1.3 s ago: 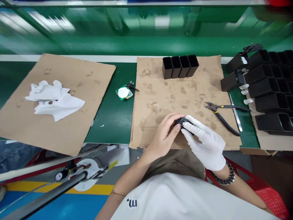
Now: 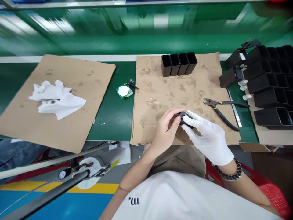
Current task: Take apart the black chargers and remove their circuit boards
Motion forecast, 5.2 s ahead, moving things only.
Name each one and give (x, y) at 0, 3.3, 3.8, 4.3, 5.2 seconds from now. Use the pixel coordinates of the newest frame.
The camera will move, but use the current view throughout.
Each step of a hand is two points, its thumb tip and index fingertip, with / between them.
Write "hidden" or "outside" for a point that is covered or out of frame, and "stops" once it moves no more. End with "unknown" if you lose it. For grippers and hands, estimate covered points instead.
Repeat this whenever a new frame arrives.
black USB charger: (184, 119) (210, 119) (219, 121) (185, 122) (185, 123)
right hand: (185, 124)/(182, 118) (204, 124)/(200, 125) (205, 124)/(184, 131) (185, 132)/(196, 125) (178, 125)/(179, 113)

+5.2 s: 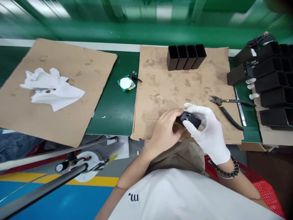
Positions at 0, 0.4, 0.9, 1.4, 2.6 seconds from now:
black USB charger: (188, 120) (187, 121) (190, 120) (195, 117) (221, 73)
circuit board with black plug cap: (265, 38) (265, 38) (265, 38) (265, 38) (210, 32)
left hand: (181, 125)/(185, 115) (181, 126)/(183, 114) (175, 125)/(174, 111) (177, 124)/(175, 110) (178, 72)/(175, 46)
right hand: (183, 122)/(185, 110) (182, 120)/(181, 112) (186, 119)/(185, 111) (186, 117)/(184, 108) (207, 43)/(206, 39)

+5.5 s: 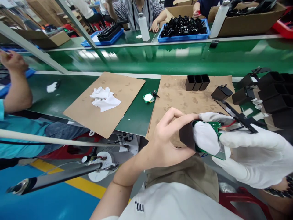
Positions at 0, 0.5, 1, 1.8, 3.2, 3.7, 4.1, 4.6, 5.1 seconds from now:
black charger shell: (189, 136) (190, 133) (189, 127) (190, 120) hidden hidden (197, 126) (199, 124) (202, 127)
circuit board with black plug cap: hidden (212, 134) (206, 124) (202, 121) hidden hidden hidden (203, 123) (206, 125)
left hand: (194, 141)/(202, 119) (194, 138)/(203, 117) (195, 135)/(196, 112) (183, 124)/(198, 116) unknown

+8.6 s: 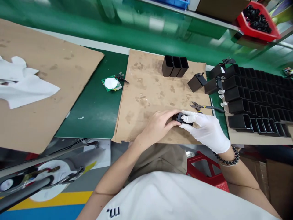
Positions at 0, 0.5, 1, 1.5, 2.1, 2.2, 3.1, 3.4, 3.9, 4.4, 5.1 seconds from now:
black charger shell: (180, 119) (183, 120) (182, 120) (183, 122) (181, 121) (180, 121) (181, 120) (177, 122) (180, 121) (185, 126) (183, 123)
left hand: (178, 121)/(183, 114) (176, 123)/(180, 114) (175, 122)/(180, 114) (173, 121)/(181, 117) (173, 121)/(180, 117) (172, 121)/(181, 117) (175, 122)/(177, 112) (163, 118)/(163, 110) (180, 117)/(186, 116) (181, 119)/(187, 118) (189, 138)/(179, 113)
right hand: (181, 124)/(178, 121) (182, 123)/(181, 117) (185, 122)/(182, 115) (187, 123)/(181, 117) (189, 126)/(180, 121) (188, 126)/(180, 122) (178, 124)/(175, 118) (172, 126)/(171, 116) (179, 125)/(176, 119) (178, 132)/(172, 126) (186, 125)/(176, 122)

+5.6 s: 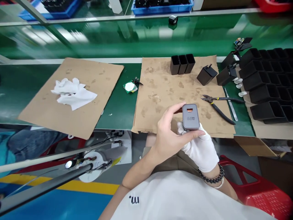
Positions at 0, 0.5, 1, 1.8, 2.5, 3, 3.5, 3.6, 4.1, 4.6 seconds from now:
black charger shell: (190, 117) (176, 116) (185, 118) (187, 118) (187, 117) (196, 121) (190, 118) (189, 119) (179, 115) (168, 108)
black and yellow cutting pliers: (217, 103) (217, 103) (217, 103) (231, 94) (224, 98) (223, 99) (222, 99) (220, 101) (208, 95) hidden
circuit board with black plug cap: (243, 43) (243, 43) (243, 43) (243, 43) (243, 43) (243, 43) (243, 43) (243, 43) (243, 43) (153, 41)
left hand: (205, 132)/(184, 104) (184, 122)/(180, 108) (196, 127)/(188, 108) (195, 126)/(188, 109) (194, 123)/(190, 109) (196, 126)/(196, 110) (195, 124)/(194, 111) (193, 124)/(192, 111) (185, 119)/(178, 106) (173, 113)/(166, 98)
right hand: (193, 121)/(180, 125) (193, 120)/(195, 106) (216, 110)/(217, 90) (230, 101)/(232, 74) (215, 91)/(209, 104) unknown

